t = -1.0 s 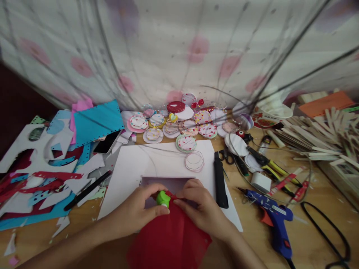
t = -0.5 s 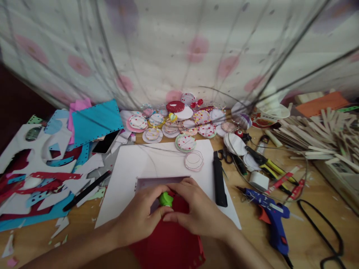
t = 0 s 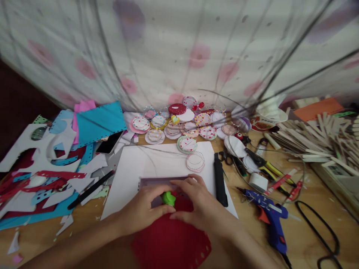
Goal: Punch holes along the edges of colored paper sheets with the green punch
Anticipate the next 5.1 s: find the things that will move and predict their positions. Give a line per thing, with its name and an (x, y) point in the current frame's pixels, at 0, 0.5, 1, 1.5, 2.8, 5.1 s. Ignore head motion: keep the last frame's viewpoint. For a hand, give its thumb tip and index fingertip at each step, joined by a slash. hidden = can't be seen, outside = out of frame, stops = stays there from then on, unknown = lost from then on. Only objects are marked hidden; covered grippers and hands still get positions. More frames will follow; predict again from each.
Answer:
small green hole punch: (169, 199) (155, 200) (141, 181) (154, 232) (200, 210) hidden
red paper sheet: (172, 238) (181, 245) (171, 215) (149, 259) (93, 118) (99, 127)
left hand: (171, 206)/(175, 192) (152, 203)/(160, 196) (145, 188)/(149, 175) (162, 256)/(168, 227) (102, 124)/(99, 118) unknown
right hand: (173, 212)/(169, 185) (195, 214)/(187, 216) (189, 196)/(188, 197) (165, 239)/(151, 226) (199, 214)/(200, 203) unknown

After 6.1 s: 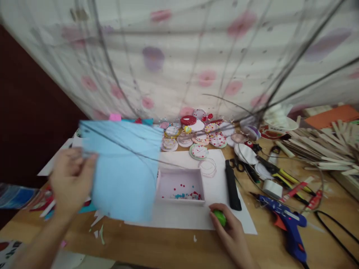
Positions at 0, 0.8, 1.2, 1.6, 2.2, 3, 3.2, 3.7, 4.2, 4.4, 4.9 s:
small green hole punch: (219, 218) (230, 229) (240, 235) (230, 244) (210, 217) (195, 204) (193, 209) (193, 208) (194, 210) (192, 212) (190, 216)
light blue paper sheet: (123, 170) (172, 229) outside (186, 252) (178, 258) (168, 248) (171, 250) (170, 248) (171, 239) (172, 240) (175, 243)
left hand: (101, 162)/(94, 155) (148, 220)/(145, 211) (166, 260)/(167, 261) (169, 237)/(169, 241) (174, 220)/(167, 237) (176, 214)/(170, 228) (177, 215)/(170, 230) (179, 215)/(173, 230) (180, 213)/(179, 223) (182, 216)/(178, 229) (182, 219)/(173, 234)
right hand: (212, 214)/(209, 210) (219, 225)/(212, 225) (231, 237)/(226, 222) (220, 255)/(214, 242) (213, 215)/(199, 212) (195, 212)/(198, 198) (191, 219)/(199, 202) (189, 219)/(196, 203) (191, 223)/(194, 204) (189, 225)/(193, 205) (187, 230)/(186, 214)

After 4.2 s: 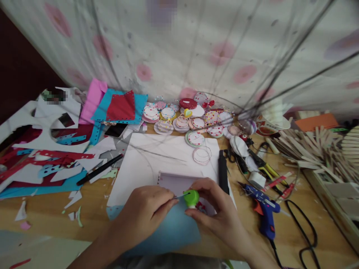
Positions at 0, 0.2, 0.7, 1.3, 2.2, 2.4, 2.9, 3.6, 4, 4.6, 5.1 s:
small green hole punch: (191, 199) (189, 201) (186, 204) (184, 201) (184, 198) (185, 195) (190, 191) (195, 184) (203, 184) (194, 182) (173, 182)
light blue paper sheet: (165, 230) (166, 231) (169, 233) (168, 231) (164, 237) (165, 234) (161, 235) (161, 241) (162, 239) (163, 232) (158, 209)
left hand: (175, 200)/(171, 210) (176, 204)/(170, 216) (175, 206)/(164, 221) (175, 204)/(164, 219) (192, 222)/(188, 192) (192, 209)/(190, 196) (171, 203)/(174, 206) (163, 209)/(166, 211) (165, 206)/(167, 206) (160, 202)/(163, 204) (156, 188)/(149, 204)
right hand: (188, 212)/(192, 193) (185, 214)/(191, 194) (182, 219)/(181, 202) (181, 218)/(179, 197) (178, 207)/(180, 197) (179, 202)/(182, 196) (188, 196)/(185, 189) (194, 183)/(191, 183) (203, 185)/(199, 182) (193, 185)/(190, 180) (170, 193)/(167, 181)

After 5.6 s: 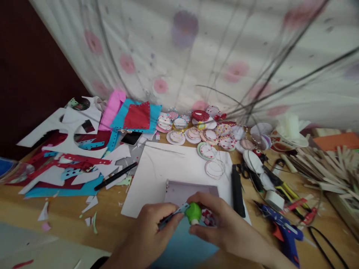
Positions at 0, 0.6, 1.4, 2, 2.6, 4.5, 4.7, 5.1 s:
small green hole punch: (194, 213) (200, 221) (194, 206) (200, 191) (203, 203) hidden (236, 230) (245, 232)
light blue paper sheet: (181, 244) (195, 256) (187, 248) (183, 242) (180, 251) (189, 236) (192, 233) (196, 233)
left hand: (182, 213)/(172, 230) (189, 219)/(186, 238) (201, 223)/(200, 202) (181, 211)/(182, 200) (172, 217)/(174, 221) (174, 203)/(178, 200) (174, 199)/(177, 195) (168, 202)/(169, 198)
right hand: (192, 230)/(187, 212) (199, 242)/(197, 224) (196, 216)/(190, 210) (198, 206)/(194, 198) (201, 214)/(196, 203) unknown

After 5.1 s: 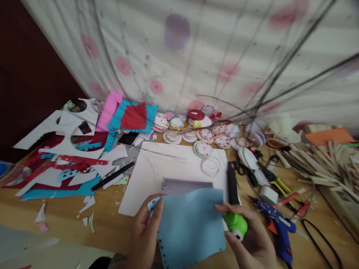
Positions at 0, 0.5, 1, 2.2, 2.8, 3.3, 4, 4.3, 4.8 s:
small green hole punch: (236, 224) (201, 224) (161, 195) (178, 213) (180, 213) (180, 211) (179, 207) (183, 205) (182, 202)
light blue paper sheet: (190, 227) (189, 244) (198, 241) (217, 247) (212, 245) (212, 245) (211, 243) (215, 242) (213, 245)
left hand: (162, 199)/(164, 196) (205, 237)/(191, 204) (161, 197)/(164, 183) (187, 232)/(183, 204) (189, 231)/(185, 205) (188, 226)/(184, 204) (186, 215)/(183, 203) (186, 211)/(187, 201) (185, 206)/(187, 197)
right hand: (225, 227)/(229, 209) (200, 235)/(188, 209) (219, 209)/(225, 182) (202, 211)/(202, 215) (199, 214)/(195, 219) (199, 211)/(195, 218) (195, 211)/(193, 212) (185, 230)/(177, 197) (183, 218)/(176, 200)

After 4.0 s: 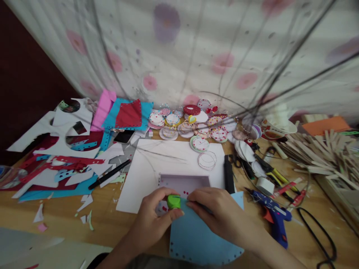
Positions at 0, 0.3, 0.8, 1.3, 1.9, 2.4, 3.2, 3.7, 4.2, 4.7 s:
small green hole punch: (174, 202) (178, 200) (177, 196) (176, 196) (175, 193) (161, 200) (197, 202) (210, 195) (195, 209) (193, 209)
light blue paper sheet: (205, 234) (209, 233) (207, 236) (207, 234) (208, 224) (202, 219) (181, 240) (172, 240) stops
left hand: (181, 209)/(178, 197) (181, 205)/(182, 195) (180, 200)/(182, 192) (183, 201)/(183, 191) (180, 203)/(179, 186) (166, 209)/(167, 193) (178, 202)/(178, 180) (176, 211)/(178, 215) (176, 212)/(182, 212) (174, 212)/(182, 210)
right hand: (189, 204)/(188, 206) (179, 223)/(171, 192) (177, 211)/(170, 194) unknown

